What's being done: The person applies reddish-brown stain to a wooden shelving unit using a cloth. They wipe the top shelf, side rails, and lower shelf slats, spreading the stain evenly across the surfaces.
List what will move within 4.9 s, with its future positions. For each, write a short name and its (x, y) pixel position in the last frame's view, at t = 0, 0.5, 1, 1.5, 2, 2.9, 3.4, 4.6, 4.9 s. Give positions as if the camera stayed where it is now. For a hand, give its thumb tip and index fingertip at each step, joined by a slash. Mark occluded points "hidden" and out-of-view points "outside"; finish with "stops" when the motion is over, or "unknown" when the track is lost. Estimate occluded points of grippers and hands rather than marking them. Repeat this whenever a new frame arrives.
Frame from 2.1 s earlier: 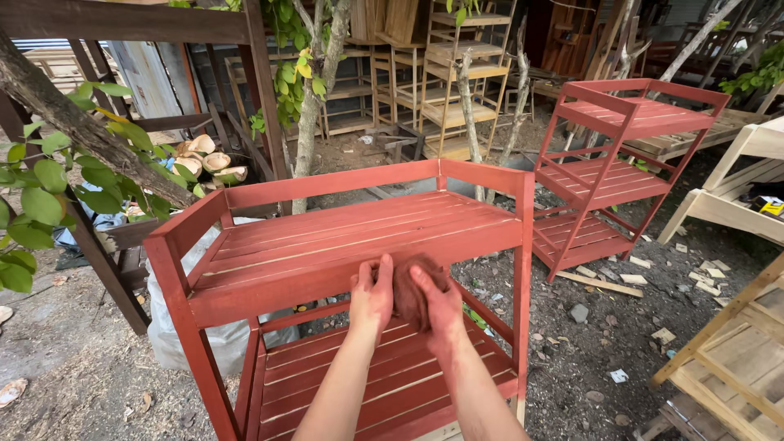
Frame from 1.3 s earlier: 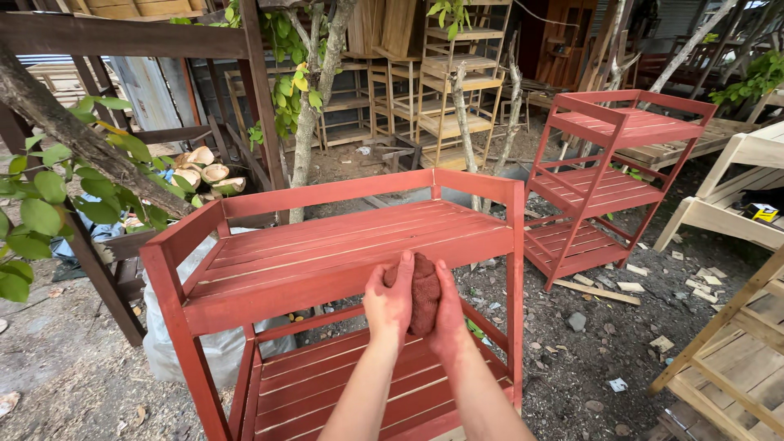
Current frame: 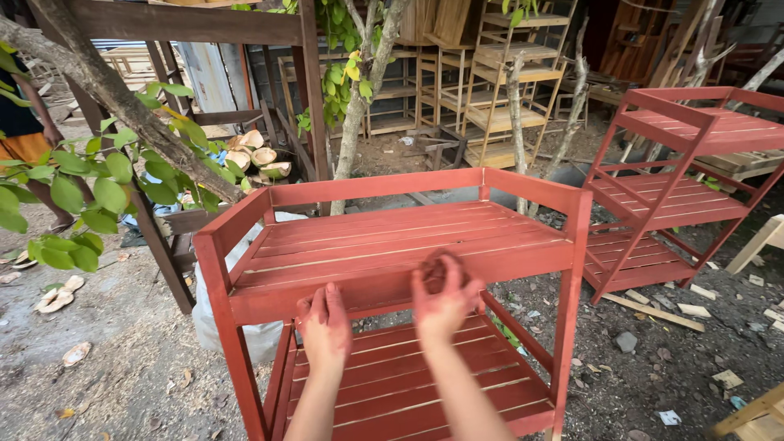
reddish-brown stained cloth: (439, 273) (296, 300) (178, 355) (253, 307) (343, 297) (589, 262) (581, 200) (573, 278) (565, 362)
left hand: (329, 289)/(334, 290) (220, 314)/(233, 306) (127, 338)/(156, 329) (200, 306)/(221, 299) (262, 297)/(272, 294) (512, 288)/(506, 282) (529, 278)/(524, 269) (513, 342)/(510, 337) (506, 384)/(505, 378)
right hand: (416, 277)/(445, 259) (267, 310)/(295, 278) (168, 366)/(169, 334) (246, 341)/(234, 297) (329, 333)/(319, 304) (572, 272)/(581, 252) (561, 208)/(577, 187) (556, 289)/(567, 271) (550, 375)/(557, 352)

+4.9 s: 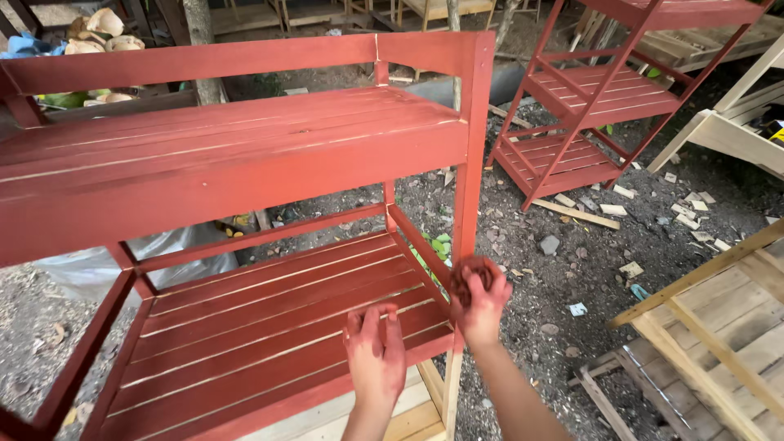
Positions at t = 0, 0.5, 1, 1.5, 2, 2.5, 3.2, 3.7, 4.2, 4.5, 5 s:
reddish-brown stained cloth: (472, 279) (468, 302) (463, 352) (472, 290) (457, 407) (471, 321) (460, 398) (462, 348) (461, 354) (466, 360) (457, 432)
left hand: (391, 317)/(392, 309) (422, 346)/(422, 337) (430, 376)/(429, 368) (421, 370)/(420, 360) (432, 375)/(433, 367) (426, 368)/(427, 361) (423, 379)/(424, 373) (417, 378)/(419, 370) (413, 380)/(416, 373) (415, 380)/(418, 374) (428, 394)/(431, 389)
right hand: (456, 295)/(463, 269) (451, 313)/(461, 293) (449, 354)/(454, 344) (453, 289)/(463, 281) (444, 405)/(448, 394) (452, 318)/(459, 318) (443, 395)/(448, 392) (446, 352)/(447, 349) (449, 356)/(447, 355) (455, 360)/(467, 353) (457, 421)/(460, 414)

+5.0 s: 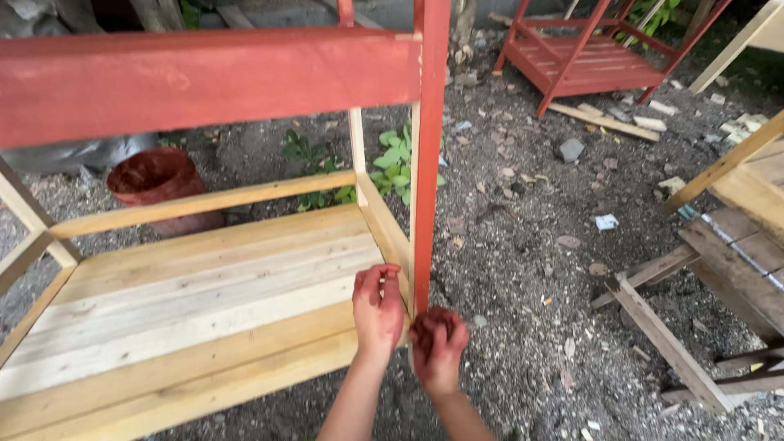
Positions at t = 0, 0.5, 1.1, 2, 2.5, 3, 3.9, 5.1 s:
reddish-brown stained cloth: (431, 331) (454, 51) (443, 179) (433, 348) (443, 348) (431, 382) (438, 372) (441, 348)
left hand: (389, 274)/(395, 270) (378, 245)/(383, 242) (384, 250)/(382, 241) (386, 302)/(386, 295) (377, 315)/(379, 307) (373, 322)/(374, 312) (376, 315)/(379, 307) (387, 368)/(390, 364)
right hand: (431, 314)/(438, 307) (419, 53)/(436, 29) (416, 183)/(423, 165) (418, 338)/(425, 332) (429, 338)/(443, 330) (414, 373)/(417, 367) (427, 355)/(437, 350) (455, 319)/(457, 315)

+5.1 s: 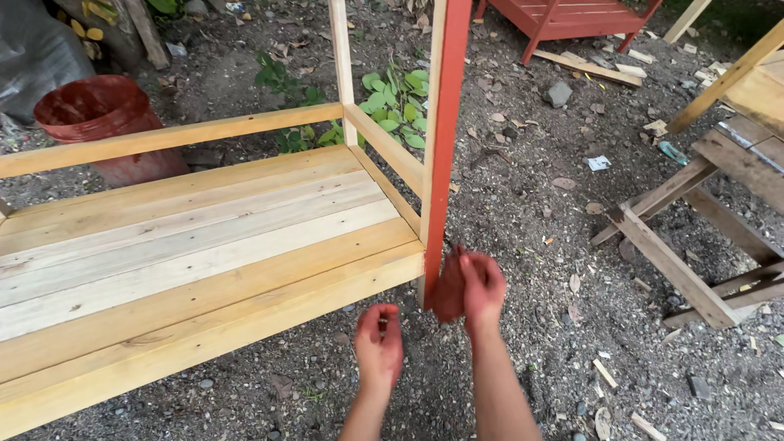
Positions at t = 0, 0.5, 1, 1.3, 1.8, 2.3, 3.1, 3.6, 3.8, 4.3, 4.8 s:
reddish-brown stained cloth: (450, 288) (420, 369) (402, 340) (410, 333) (416, 304) (408, 320) (417, 306) (419, 310) (422, 316) (411, 312) (416, 322)
left hand: (392, 314)/(395, 310) (399, 309)/(400, 303) (377, 304)/(399, 308) (394, 308)/(407, 298) (438, 297)/(406, 276) (420, 314)/(388, 299) (428, 296)/(401, 275) (431, 305)/(404, 275) (434, 319)/(402, 285) (423, 312)/(387, 290) (425, 330)/(403, 295)
right hand: (464, 255)/(464, 253) (434, 330)/(441, 330) (411, 310)/(393, 306) (447, 300)/(449, 301) (448, 309)/(448, 306) (476, 310)/(478, 306) (456, 304)/(455, 294) (454, 298)/(454, 278) (464, 301)/(465, 278) (475, 304)/(477, 284) (459, 303)/(460, 284)

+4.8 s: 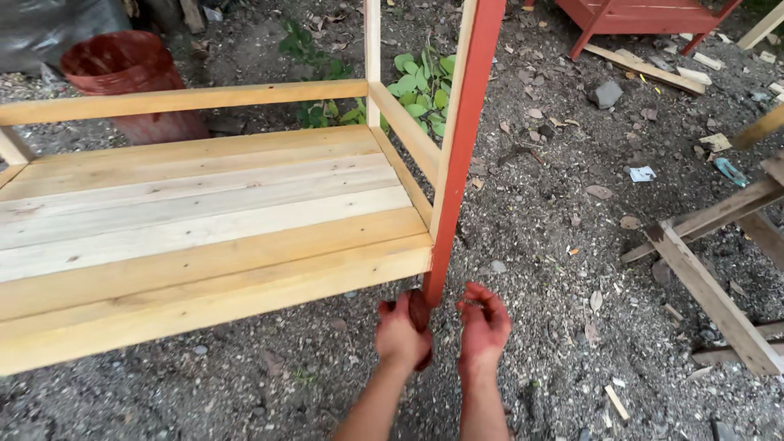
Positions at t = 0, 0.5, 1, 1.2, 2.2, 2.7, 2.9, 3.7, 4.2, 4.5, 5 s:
reddish-brown stained cloth: (419, 318) (375, 299) (301, 214) (269, 219) (172, 240) (142, 235) (136, 245) outside outside outside outside
left hand: (426, 328)/(409, 289) (385, 294)/(360, 272) (254, 190)/(284, 201) (228, 200)/(224, 210) (146, 269)/(126, 232) (123, 270)/(87, 221) (136, 268)/(96, 219) (125, 233)/(81, 196) outside outside outside
right hand: (466, 305)/(469, 286) (427, 262)/(426, 247) (330, 197)/(287, 196) (296, 193)/(249, 181) (136, 235)/(184, 183) (109, 252)/(154, 189) (100, 260)/(142, 194) outside outside outside outside

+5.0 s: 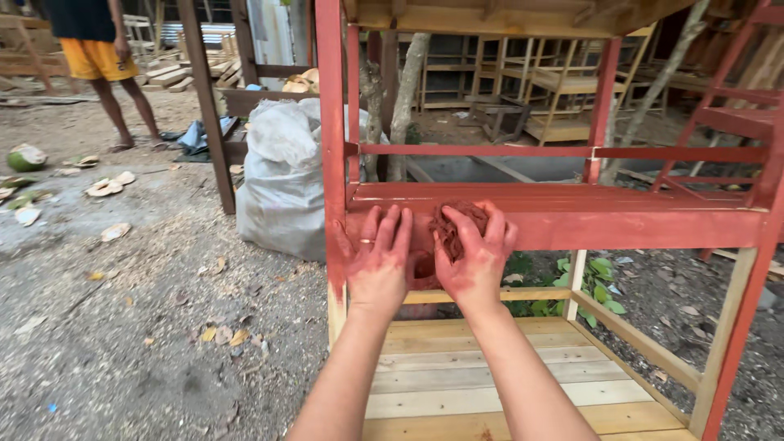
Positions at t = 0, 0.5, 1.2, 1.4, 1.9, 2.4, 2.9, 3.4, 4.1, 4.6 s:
reddish-brown stained cloth: (458, 229) (459, 227) (478, 228) (578, 227) (753, 239) (613, 238) (417, 229) (332, 211) (333, 363) (336, 353)
left hand: (422, 247)/(409, 197) (415, 264)/(381, 209) (431, 273)/(397, 223) (483, 271)/(471, 215) (494, 259)/(492, 202) (493, 263)/(488, 212) (375, 273)/(336, 225) (343, 305)/(325, 305) (279, 342)/(277, 304) (291, 319)/(294, 290)
right hand: (441, 240)/(452, 210) (435, 233)/(449, 204) (464, 236)/(469, 202) (552, 225)/(570, 200) (746, 201)/(781, 189) (603, 213)/(636, 194) (387, 238)/(414, 191) (317, 228)/(330, 171) (329, 376)/(313, 330) (322, 352)/(314, 317)

